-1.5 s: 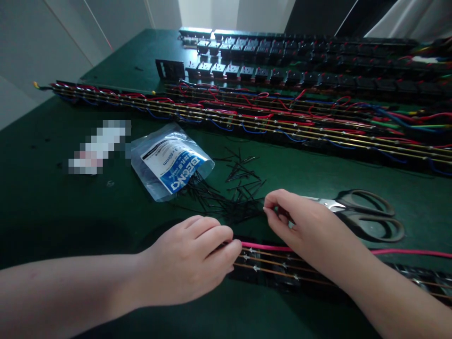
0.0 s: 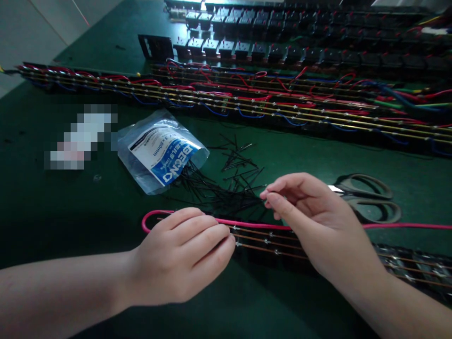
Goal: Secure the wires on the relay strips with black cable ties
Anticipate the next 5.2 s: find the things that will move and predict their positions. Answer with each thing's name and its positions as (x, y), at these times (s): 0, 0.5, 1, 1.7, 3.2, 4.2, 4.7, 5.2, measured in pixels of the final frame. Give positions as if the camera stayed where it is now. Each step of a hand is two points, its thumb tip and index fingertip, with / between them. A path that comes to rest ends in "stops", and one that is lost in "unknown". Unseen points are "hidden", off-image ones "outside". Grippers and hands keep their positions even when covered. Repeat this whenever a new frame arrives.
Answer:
black cable tie: (263, 199) (260, 208) (252, 223) (245, 224) (245, 226) (248, 223) (247, 221) (250, 219)
long red wire: (260, 226) (257, 225) (245, 227) (243, 225) (240, 226) stops
left hand: (220, 248)/(232, 243) (225, 240)/(229, 235) (223, 242)/(225, 224) (219, 238)/(223, 218) (229, 245)/(225, 220) (224, 242)/(229, 220) (219, 242)/(230, 220) (224, 311)/(230, 302)
right hand: (265, 193)/(267, 191) (261, 201)/(262, 201) (259, 218)/(251, 226) (248, 222)/(240, 227) (249, 223)/(244, 232) (244, 221)/(239, 233) (245, 222)/(240, 234) (245, 218)/(240, 230)

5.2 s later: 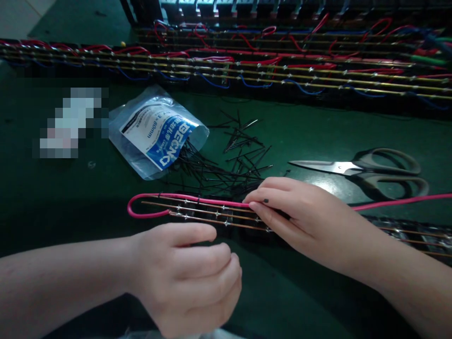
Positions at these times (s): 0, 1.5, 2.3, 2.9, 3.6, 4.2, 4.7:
black cable tie: (256, 202) (256, 203) (249, 204) (247, 199) (248, 211) (250, 208) (252, 210)
left hand: (230, 293)/(236, 284) (229, 225)/(231, 198) (229, 225)/(231, 198) (229, 219)/(233, 196) (242, 227)/(236, 209) (243, 235)/(242, 206) (244, 235)/(235, 207)
right hand: (251, 201)/(245, 213) (251, 203)/(244, 212) (249, 203)/(244, 212) (252, 200)/(246, 207) (255, 211)/(247, 215) (266, 213)/(249, 215) (267, 210)/(263, 215)

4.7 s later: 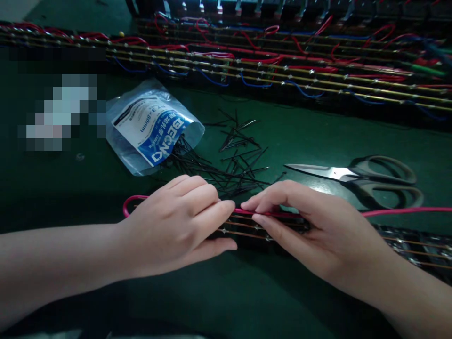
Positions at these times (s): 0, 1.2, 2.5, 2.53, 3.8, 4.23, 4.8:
black cable tie: (244, 211) (251, 224) (252, 249) (252, 248) (263, 247) (255, 241) (249, 224)
left hand: (233, 237)/(227, 207) (232, 233)/(226, 208) (225, 228)/(238, 217) (225, 228)/(238, 218) (226, 226)/(240, 222) (231, 231)/(232, 216) (228, 233)/(231, 220)
right hand: (259, 212)/(254, 217) (257, 224)/(255, 231) (250, 230)/(244, 233) (250, 231)/(245, 234) (257, 235)/(264, 256) (252, 231)/(269, 254) (252, 223)/(249, 240)

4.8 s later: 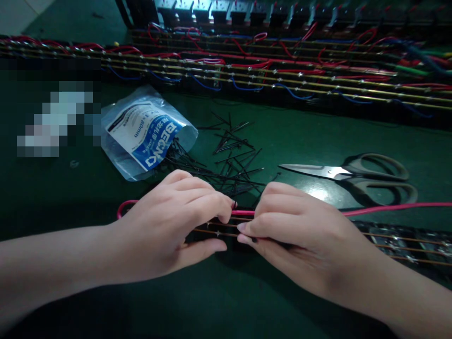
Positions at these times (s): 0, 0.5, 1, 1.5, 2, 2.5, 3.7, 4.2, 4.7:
black cable tie: (244, 227) (242, 215) (240, 221) (242, 222) (242, 222) (241, 220) (244, 219) stops
left hand: (223, 237)/(225, 223) (219, 235)/(234, 203) (219, 233)/(240, 214) (218, 231)/(241, 212) (218, 231)/(245, 211) (218, 231)/(242, 209) (220, 236)/(239, 220) (220, 234)/(234, 217) (220, 232)/(233, 216)
right hand: (246, 225)/(244, 243) (247, 221)/(243, 231) (246, 222)/(242, 232) (247, 221)/(244, 235) (246, 221)/(244, 233) (248, 218)/(243, 230) (247, 215)/(246, 222) (254, 217)/(242, 227) (256, 216)/(245, 232)

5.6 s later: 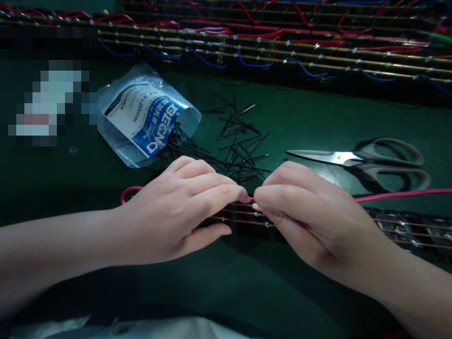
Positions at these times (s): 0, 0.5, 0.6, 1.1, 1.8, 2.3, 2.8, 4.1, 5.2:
black cable tie: (252, 202) (256, 203) (256, 199) (245, 187) (241, 192) (241, 192) (244, 191) (238, 193) (243, 191)
left hand: (222, 219)/(240, 200) (246, 199)/(246, 206) (246, 193)/(248, 204) (243, 183)/(241, 190) (241, 183)/(238, 191) (233, 179)/(236, 188) (232, 186)/(240, 193) (235, 183)/(237, 191) (235, 193)/(241, 196)
right hand: (268, 197)/(252, 213) (271, 199)/(261, 222) (271, 198)/(263, 215) (262, 191)/(246, 196) (261, 198)/(240, 201) (259, 200)/(243, 204) (246, 215)/(242, 203) (244, 221)/(243, 204) (246, 221)/(243, 203)

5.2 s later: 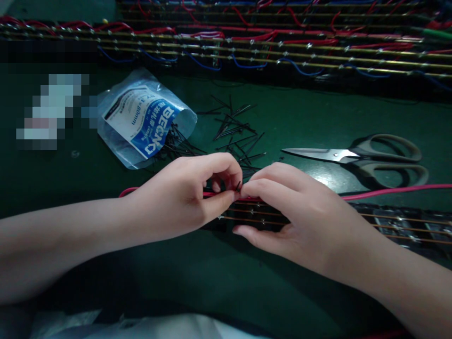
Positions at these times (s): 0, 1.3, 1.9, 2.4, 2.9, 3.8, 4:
left hand: (231, 191)/(236, 194) (234, 186)/(237, 191) (234, 184)/(236, 194) (234, 181)/(236, 190) (234, 180)/(235, 185) (230, 183)/(234, 192) (230, 186)/(234, 190)

